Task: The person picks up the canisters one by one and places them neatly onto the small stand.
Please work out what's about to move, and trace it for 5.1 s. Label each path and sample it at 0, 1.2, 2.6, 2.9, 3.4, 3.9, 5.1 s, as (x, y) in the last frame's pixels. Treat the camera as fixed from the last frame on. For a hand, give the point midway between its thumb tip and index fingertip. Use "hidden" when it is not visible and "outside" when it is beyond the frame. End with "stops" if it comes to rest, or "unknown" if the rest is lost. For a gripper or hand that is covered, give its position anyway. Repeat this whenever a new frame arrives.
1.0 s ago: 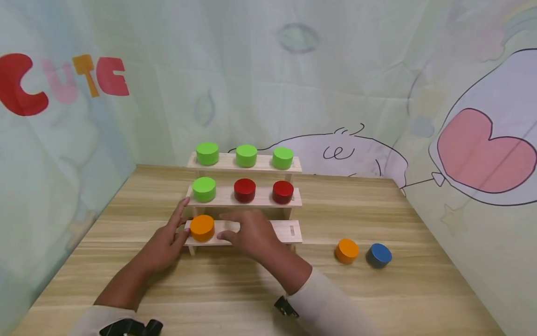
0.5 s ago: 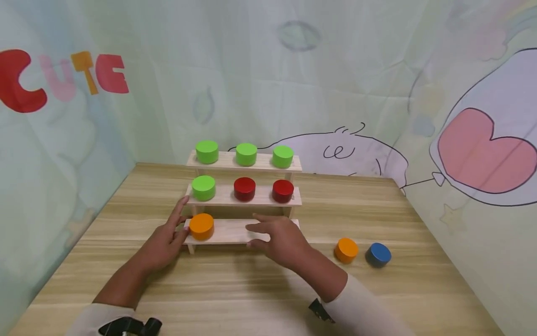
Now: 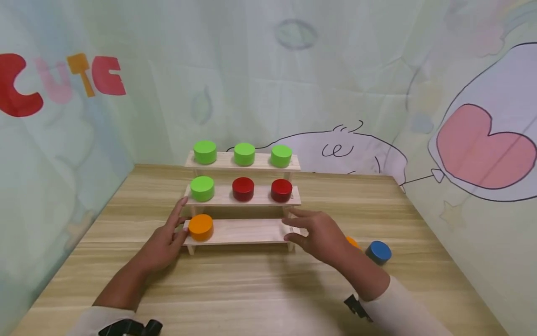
orange round canister: (352, 244) (352, 244) (345, 249) (345, 248) (344, 241) (346, 224) (325, 198)
right hand: (272, 228) (324, 230) (333, 248) (333, 248) (332, 240) (337, 223) (318, 202)

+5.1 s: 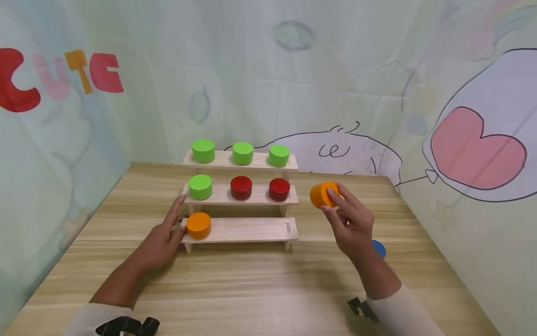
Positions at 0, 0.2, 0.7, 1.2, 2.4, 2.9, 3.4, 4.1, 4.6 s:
orange round canister: (324, 195) (312, 191) (277, 193) (251, 208) (239, 224) stops
right hand: (316, 200) (304, 197) (269, 198) (240, 207) (227, 223) (226, 225) (227, 225) (238, 224) (262, 223)

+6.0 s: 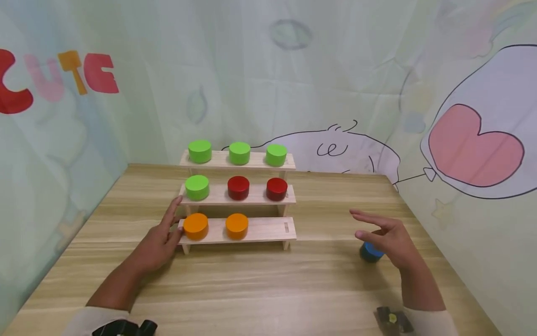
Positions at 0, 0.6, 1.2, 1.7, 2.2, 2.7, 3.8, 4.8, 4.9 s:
blue round canister: (371, 251) (371, 251) (371, 251) (372, 249) (371, 248) (371, 239) (360, 210) (311, 197) (303, 199)
right hand: (343, 222) (359, 228) (365, 242) (364, 249) (363, 247) (362, 237) (353, 210) (306, 198) (298, 200)

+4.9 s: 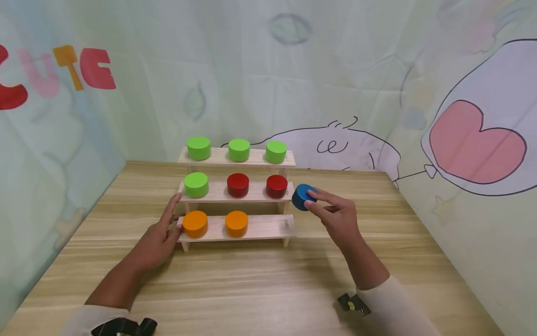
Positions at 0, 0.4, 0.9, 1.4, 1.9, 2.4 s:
blue round canister: (304, 197) (283, 206) (278, 214) (276, 218) stops
right hand: (299, 197) (275, 205) (269, 213) (268, 216) (266, 221) (266, 221)

